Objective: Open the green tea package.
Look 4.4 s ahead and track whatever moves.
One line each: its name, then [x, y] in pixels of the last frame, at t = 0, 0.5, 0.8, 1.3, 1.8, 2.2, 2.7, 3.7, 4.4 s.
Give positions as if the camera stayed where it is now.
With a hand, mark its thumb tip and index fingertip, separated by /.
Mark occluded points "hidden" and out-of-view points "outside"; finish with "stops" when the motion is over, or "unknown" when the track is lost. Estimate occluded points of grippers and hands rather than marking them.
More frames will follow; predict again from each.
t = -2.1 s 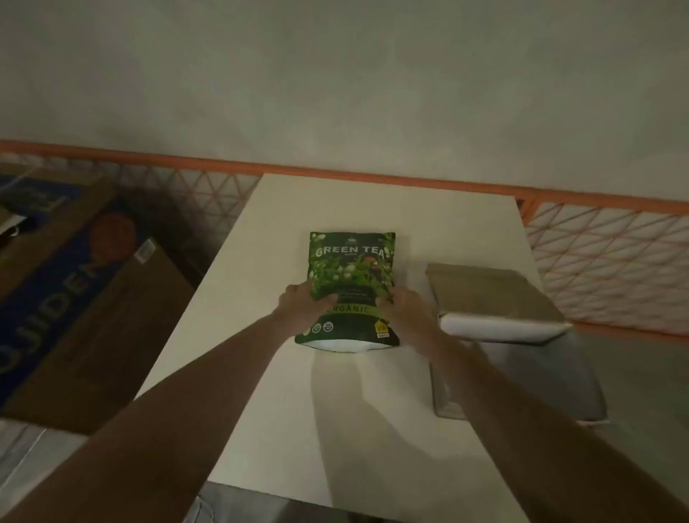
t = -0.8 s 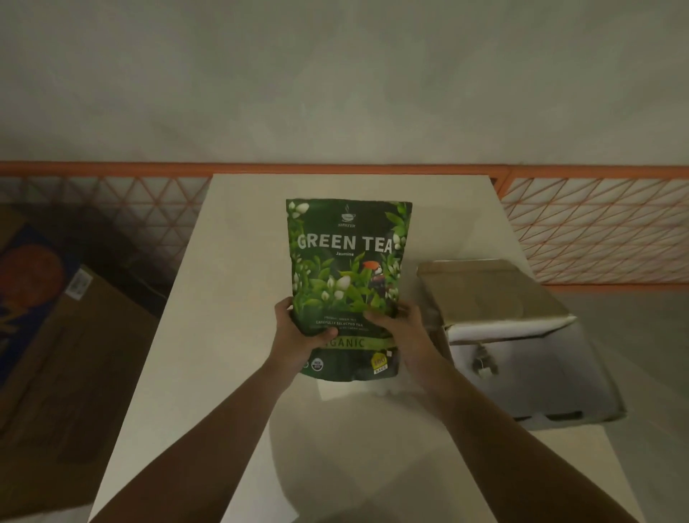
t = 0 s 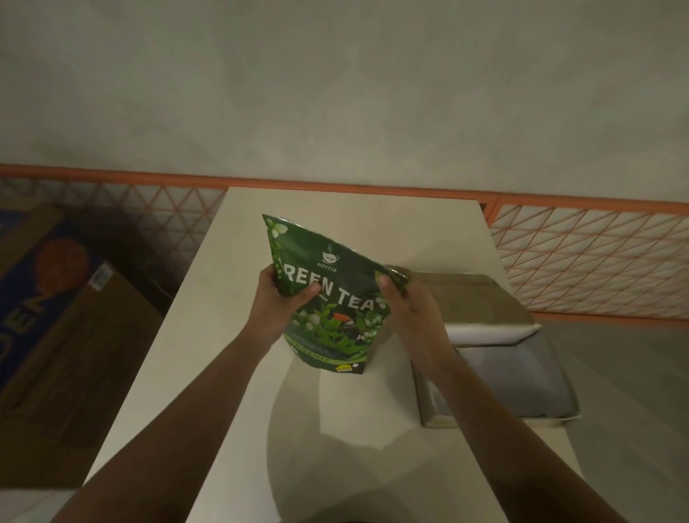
green tea pouch: [332, 302] [339, 312] [340, 314] [343, 318] [343, 322] [345, 325] [346, 324] [356, 325] [358, 332]
left hand: [321, 291]/[300, 274] [343, 285]/[322, 287] [355, 300]/[352, 317] [354, 307]/[355, 324] [347, 311]/[355, 327] [354, 311]/[362, 330] [359, 315]/[363, 334] [353, 284]/[359, 311] [344, 263]/[349, 289]
right hand: [378, 278]/[371, 274] [373, 300]/[371, 298] [373, 308]/[367, 312] [366, 320]/[355, 325] [362, 321]/[350, 332] [363, 328]/[358, 318] [375, 329]/[365, 330] [364, 313]/[360, 296] [375, 320]/[357, 319]

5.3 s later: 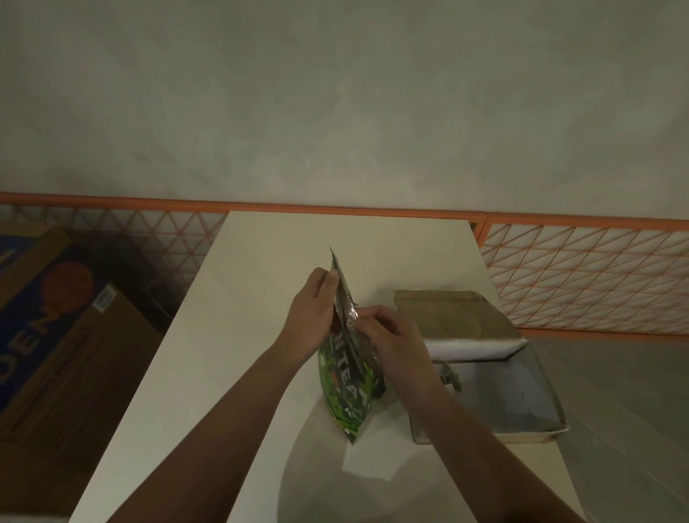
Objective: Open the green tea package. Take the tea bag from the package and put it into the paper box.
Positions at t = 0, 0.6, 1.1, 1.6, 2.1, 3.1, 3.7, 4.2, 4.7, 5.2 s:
green tea pouch: [347, 350] [345, 346] [346, 342] [351, 342] [353, 343] [356, 341] [336, 334] [334, 307] [336, 335] [346, 366]
pyramid tea bag: hidden hidden hidden hidden hidden hidden hidden hidden [347, 361] [355, 383]
pyramid tea bag: hidden hidden hidden hidden hidden hidden hidden hidden [324, 350] [330, 386]
left hand: [335, 268]/[338, 292] [332, 268]/[327, 284] [306, 272]/[292, 261] [300, 299]/[312, 258] [317, 309]/[330, 273] [318, 318]/[374, 374] [311, 322]/[350, 324] [311, 285]/[358, 287] [324, 314]/[359, 314] [328, 362]/[363, 353]
right hand: [357, 316]/[346, 320] [366, 293]/[359, 290] [394, 300]/[388, 279] [412, 311]/[406, 284] [398, 307]/[390, 289] [372, 268]/[367, 274] [361, 277]/[351, 282] [360, 280]/[351, 257] [351, 308]/[345, 288] [350, 391]/[358, 366]

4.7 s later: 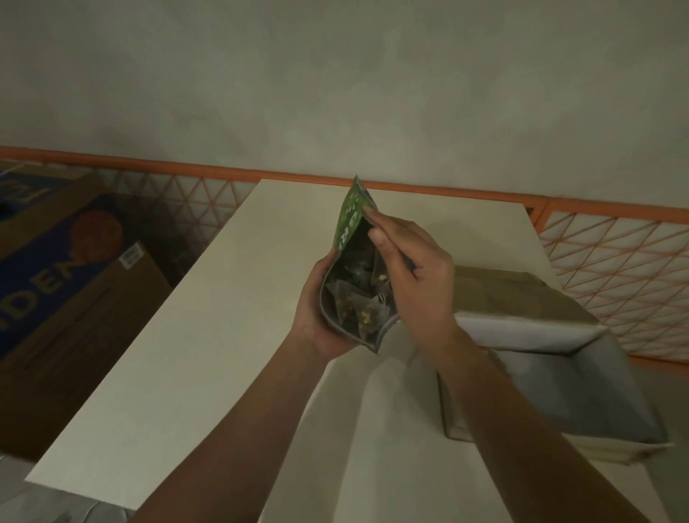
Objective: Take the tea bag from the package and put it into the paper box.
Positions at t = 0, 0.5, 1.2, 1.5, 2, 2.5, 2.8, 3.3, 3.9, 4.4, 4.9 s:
green tea pouch: [358, 275] [367, 315] [405, 310] [413, 305] [381, 317] [343, 350] [354, 334] [352, 336] [364, 330] [354, 331] [356, 333]
pyramid tea bag: [369, 315] [377, 339] [520, 346] [487, 371] hidden hidden hidden hidden hidden hidden hidden
pyramid tea bag: [342, 299] [345, 338] [381, 337] [388, 333] [357, 347] [317, 378] [327, 381] [429, 400] hidden hidden hidden
pyramid tea bag: hidden hidden [416, 309] [422, 302] [391, 312] [354, 347] [355, 341] [358, 333] [371, 330] [364, 335] [376, 375]
left hand: [346, 256]/[389, 260] [345, 304]/[390, 304] [382, 303]/[419, 303] [386, 300]/[425, 296] [351, 305]/[395, 309] [321, 346]/[361, 330] [321, 339]/[365, 341] [322, 339]/[365, 316] [331, 330]/[372, 323] [321, 329]/[366, 331] [327, 330]/[371, 334]
right hand: [380, 233]/[375, 208] [370, 346]/[383, 318] [501, 339]/[520, 349] [481, 349]/[488, 338] [437, 385]/[441, 393] [390, 410]/[398, 405] [321, 391]/[341, 369] [423, 388]/[432, 397] [422, 393]/[425, 387] [343, 363]/[351, 343] [368, 377]/[367, 379]

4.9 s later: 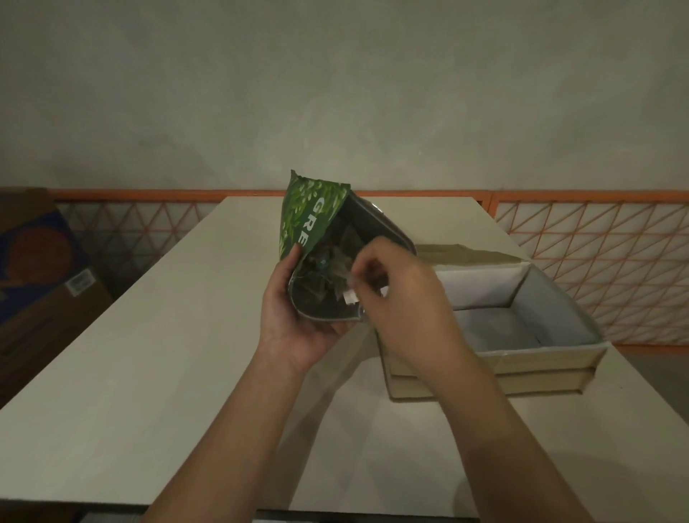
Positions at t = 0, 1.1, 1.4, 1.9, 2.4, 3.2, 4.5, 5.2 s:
pyramid tea bag: [361, 270] [420, 288] hidden hidden hidden hidden hidden hidden
pyramid tea bag: hidden [348, 247] [349, 248] [341, 257] [428, 200] hidden hidden hidden
left hand: [305, 248]/[350, 248] [309, 242]/[352, 237] [307, 243]/[352, 239] [296, 245]/[338, 245] [302, 236]/[348, 232] [305, 234]/[352, 230] [302, 234]/[346, 233] [306, 238]/[347, 237]
right hand: [353, 278]/[352, 272] [424, 276]/[429, 275] [396, 253]/[397, 248] [336, 261]/[338, 230] [411, 201]/[430, 176] [409, 227]/[407, 223] [399, 192]/[399, 181] [388, 248]/[391, 244]

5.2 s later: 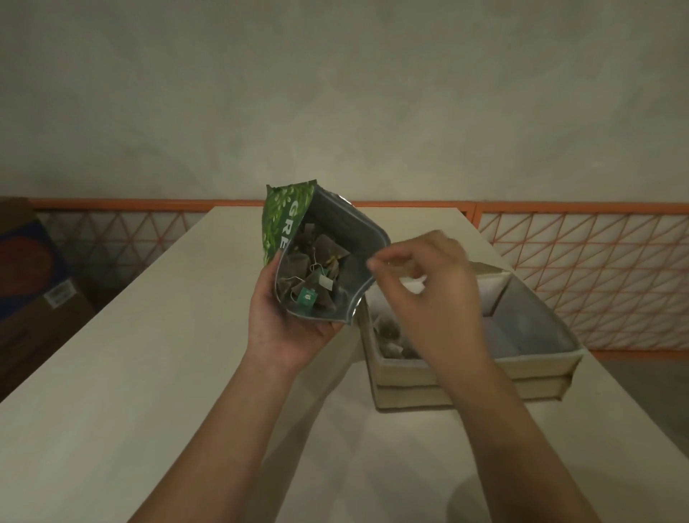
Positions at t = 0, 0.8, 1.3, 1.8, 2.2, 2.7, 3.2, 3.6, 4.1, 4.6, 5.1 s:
pyramid tea bag: hidden [333, 279] [416, 270] hidden hidden hidden hidden hidden hidden hidden hidden
pyramid tea bag: hidden hidden [294, 268] [297, 270] [293, 280] [374, 242] hidden hidden hidden hidden hidden
pyramid tea bag: hidden hidden hidden hidden hidden hidden [298, 283] [293, 282] [294, 289] [375, 223] [409, 288]
left hand: [292, 250]/[333, 249] [283, 255]/[330, 256] [289, 246]/[334, 243] [292, 251]/[337, 249] [282, 259]/[324, 251] [289, 251]/[334, 249] [294, 259]/[337, 254] [284, 255]/[329, 254] [280, 257]/[325, 255] [284, 247]/[332, 244] [285, 251]/[330, 246]
right hand: [371, 261]/[375, 257] [313, 282]/[337, 278] [408, 246]/[413, 237] [352, 281]/[351, 276] [282, 280]/[300, 267] [363, 243]/[375, 236] [425, 281]/[428, 272] [311, 263]/[305, 253] [292, 287]/[292, 284] [369, 228]/[380, 193] [409, 280]/[413, 262]

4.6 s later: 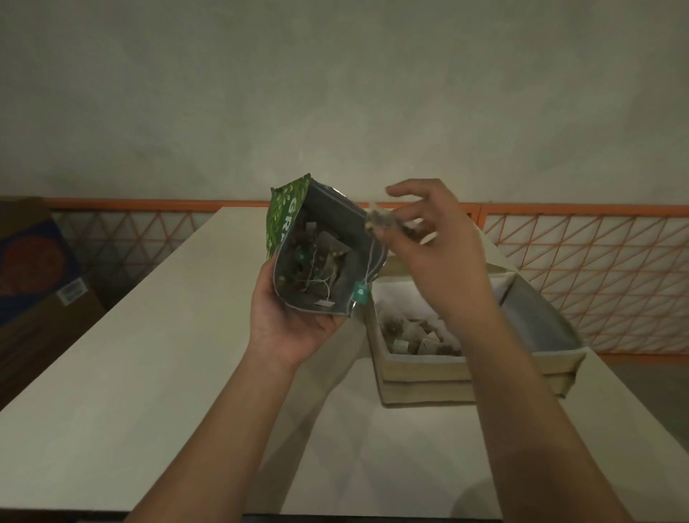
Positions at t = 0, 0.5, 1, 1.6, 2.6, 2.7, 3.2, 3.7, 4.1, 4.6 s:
green tea pouch: [323, 248] [328, 250] [321, 256] [317, 248] [348, 255] [349, 256] [353, 258] stops
pyramid tea bag: [383, 222] [414, 287] hidden hidden hidden hidden hidden hidden hidden hidden
pyramid tea bag: hidden hidden hidden hidden [354, 291] [355, 289] [409, 244] [443, 296] hidden hidden
left hand: [294, 245]/[340, 242] [295, 249]/[339, 245] [294, 253]/[339, 255] [304, 240]/[342, 238] [313, 257]/[353, 262] [314, 259]/[353, 265] [321, 256]/[365, 259] [326, 255]/[368, 251] [324, 254]/[368, 257] [318, 257]/[356, 263]
right hand: [377, 227]/[388, 193] [415, 278]/[419, 261] [340, 216]/[338, 194] [346, 206]/[335, 188] [362, 307]/[370, 300] [365, 304]/[366, 300] [411, 253]/[424, 238] [445, 279]/[451, 268] [386, 266]/[380, 257] [353, 278]/[359, 255]

